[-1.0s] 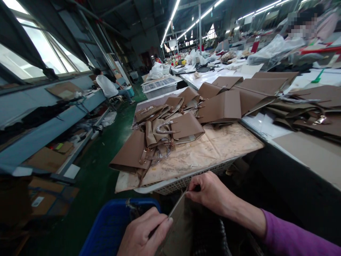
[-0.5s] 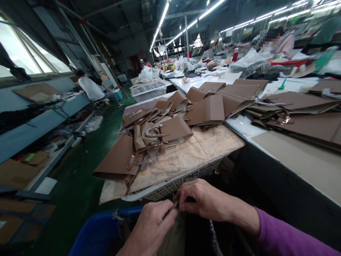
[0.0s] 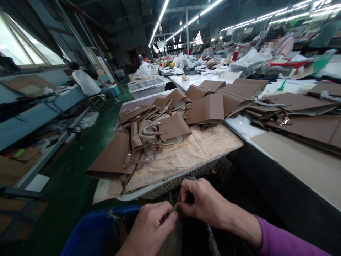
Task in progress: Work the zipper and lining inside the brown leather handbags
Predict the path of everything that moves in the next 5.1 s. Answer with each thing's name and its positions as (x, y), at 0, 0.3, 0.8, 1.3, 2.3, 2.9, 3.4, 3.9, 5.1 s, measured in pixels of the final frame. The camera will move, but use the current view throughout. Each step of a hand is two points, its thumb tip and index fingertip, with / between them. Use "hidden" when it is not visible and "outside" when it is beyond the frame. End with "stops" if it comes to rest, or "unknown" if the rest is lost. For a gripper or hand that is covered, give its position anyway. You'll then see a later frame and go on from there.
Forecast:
brown handbag with olive lining: (191, 236) outside outside (199, 249) (211, 219) (223, 231) (239, 229) (244, 230) (243, 227)
left hand: (176, 211)/(167, 231) (161, 222)/(163, 243) unknown
right hand: (184, 205)/(183, 201) (181, 202)/(175, 203) (187, 199)/(181, 202) (183, 208)/(177, 203) unknown

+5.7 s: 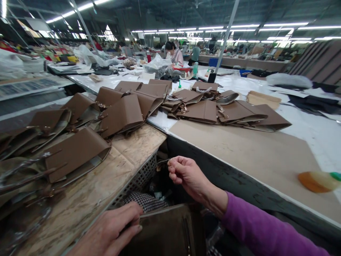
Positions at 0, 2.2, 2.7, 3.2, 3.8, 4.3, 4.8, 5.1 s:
brown handbag with olive lining: (166, 232) hidden hidden (151, 246) (148, 255) (159, 244) (155, 242) (158, 251)

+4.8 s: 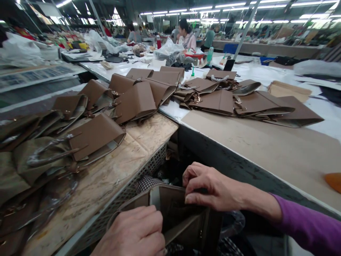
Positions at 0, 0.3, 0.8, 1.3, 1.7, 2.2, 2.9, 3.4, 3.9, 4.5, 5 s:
brown handbag with olive lining: (177, 220) (179, 228) (177, 231) (178, 219) (180, 213) (181, 212) (179, 215) (166, 224) (160, 227) (157, 236) (155, 234)
left hand: (164, 235)/(158, 255) (166, 232)/(164, 253) (166, 232)/(161, 254) (156, 225)/(155, 240) (157, 201)/(155, 206) (163, 191)/(159, 199) (163, 191)/(160, 202) (159, 194)/(157, 204) (147, 204)/(146, 213) (146, 208)/(147, 204) (120, 226)/(123, 223)
right hand: (187, 203)/(187, 200) (166, 219)/(174, 203) (165, 223)/(148, 217) (194, 172)/(182, 170) (203, 201)/(195, 193) (206, 194)/(197, 190) (204, 193)/(200, 201) (167, 199)/(169, 206) (167, 201)/(167, 208) (158, 217)/(153, 213) (157, 206)/(156, 209)

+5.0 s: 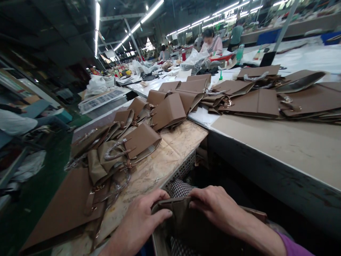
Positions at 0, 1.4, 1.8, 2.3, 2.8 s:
left hand: (168, 213)/(170, 211) (171, 208)/(177, 214) (171, 201)/(173, 209) (171, 202)/(172, 210) (174, 201)/(171, 200)
right hand: (196, 205)/(195, 208) (182, 205)/(178, 211) (185, 205)/(181, 204) (182, 205)/(180, 205) (177, 210)/(176, 208)

